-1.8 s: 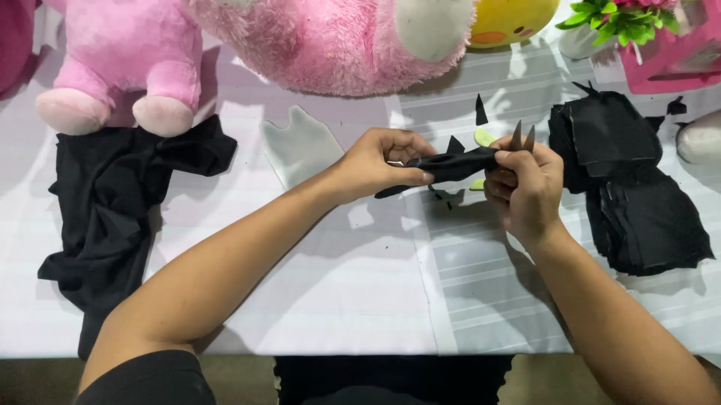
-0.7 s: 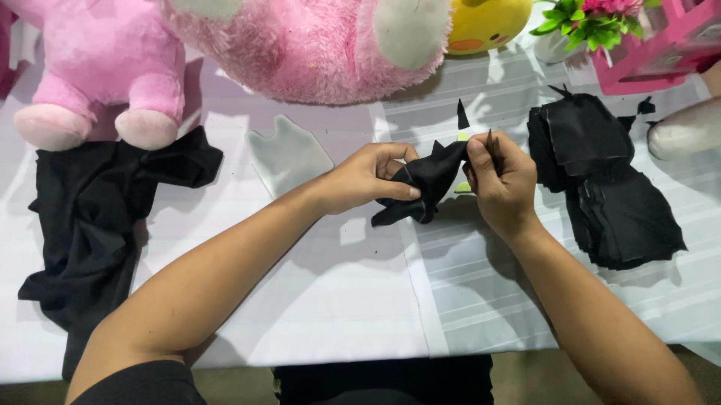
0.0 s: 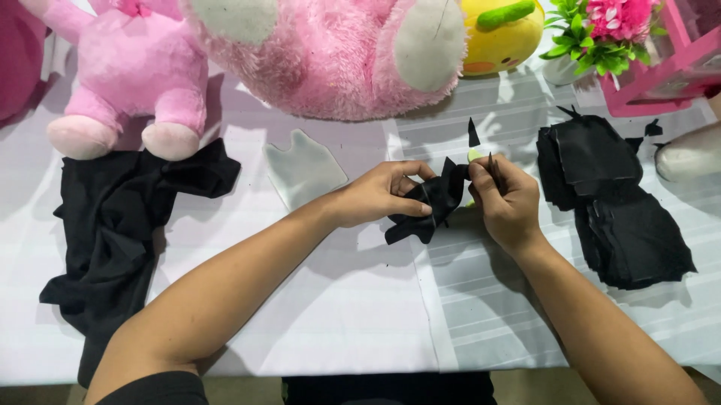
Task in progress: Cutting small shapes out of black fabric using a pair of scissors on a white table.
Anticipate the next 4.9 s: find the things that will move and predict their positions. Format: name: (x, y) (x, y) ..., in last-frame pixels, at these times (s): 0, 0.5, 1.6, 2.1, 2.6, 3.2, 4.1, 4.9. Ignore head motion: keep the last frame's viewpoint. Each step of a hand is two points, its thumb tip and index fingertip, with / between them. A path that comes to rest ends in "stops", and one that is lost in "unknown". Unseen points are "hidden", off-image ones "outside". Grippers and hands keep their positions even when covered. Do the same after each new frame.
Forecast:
small thread snip scissors: (496, 175) (485, 179) (478, 183) stops
right hand: (477, 166)/(467, 180) (466, 168)/(456, 179) (460, 175)/(450, 182) (452, 180)/(444, 182) stops

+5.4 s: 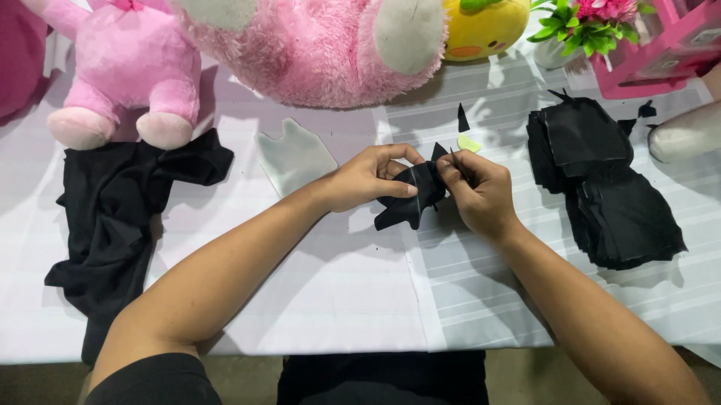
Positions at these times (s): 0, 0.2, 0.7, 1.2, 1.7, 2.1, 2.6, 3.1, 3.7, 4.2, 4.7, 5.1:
small thread snip scissors: (464, 170) (466, 167) (489, 151) (479, 153) (470, 154) (473, 153) (473, 151) (474, 154) (483, 152) (481, 151) stops
left hand: (413, 195)/(425, 174) (413, 195)/(425, 171) (415, 186)/(431, 148) (412, 187)/(426, 160) (413, 193)/(427, 169) (411, 190)/(426, 167) (410, 192)/(424, 172) (412, 192)/(427, 172) (409, 191)/(423, 166) (410, 193)/(418, 175) stops
right hand: (444, 162)/(435, 173) (448, 158)/(438, 170) (473, 141)/(461, 159) (462, 142)/(453, 156) (457, 146)/(449, 160) (456, 144)/(448, 159) (458, 144)/(450, 158) (458, 146)/(451, 164) (465, 144)/(455, 159) stops

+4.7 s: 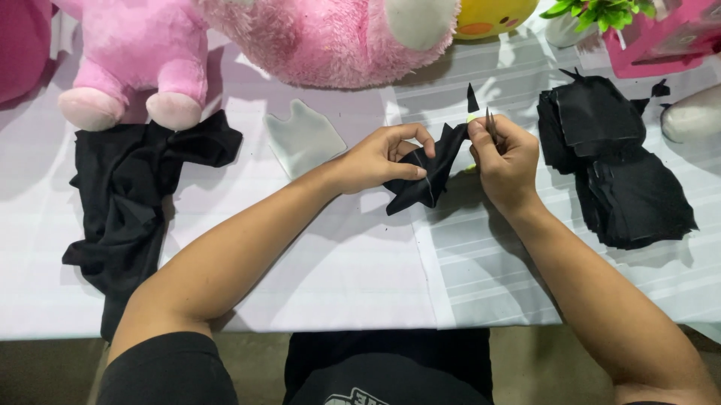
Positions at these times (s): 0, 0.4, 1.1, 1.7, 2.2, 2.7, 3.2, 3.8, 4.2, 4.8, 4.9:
small thread snip scissors: (492, 130) (488, 134) (487, 133) (488, 133) (492, 130) (496, 133) (497, 133) (494, 135) (489, 138) (483, 140) (481, 141)
left hand: (420, 172)/(428, 156) (420, 173)/(429, 157) (420, 174)/(431, 158) (421, 173)/(430, 158) (420, 173)/(433, 159) (434, 149)/(448, 133) (423, 168)/(445, 160) stops
right hand: (476, 124)/(466, 140) (474, 124)/(464, 141) (471, 125)/(462, 144) (472, 126)/(463, 144) (477, 123)/(468, 141) (480, 121)/(471, 150) (478, 123)/(471, 144) (475, 129)/(467, 146) (472, 134)/(464, 150) (466, 136)/(458, 152) (466, 137)/(457, 154)

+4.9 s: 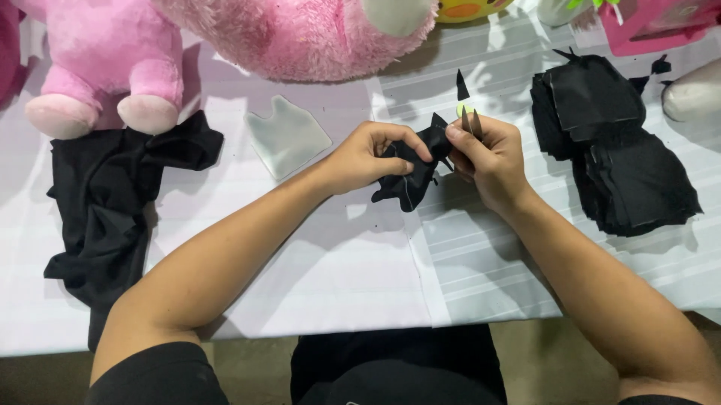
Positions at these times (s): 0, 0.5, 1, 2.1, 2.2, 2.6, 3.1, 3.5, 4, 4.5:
small thread snip scissors: (471, 129) (466, 132) (476, 126) (463, 132) (464, 131) (464, 132) (466, 134) (472, 132) (476, 131) (493, 121)
right hand: (455, 126)/(447, 145) (447, 131)/(441, 150) (458, 124)/(451, 140) (447, 132)/(440, 147) (447, 132)/(440, 148) (447, 132)/(440, 148) (447, 133)/(439, 150) (452, 130)/(443, 144) (452, 130)/(447, 139) (465, 121)/(465, 106)

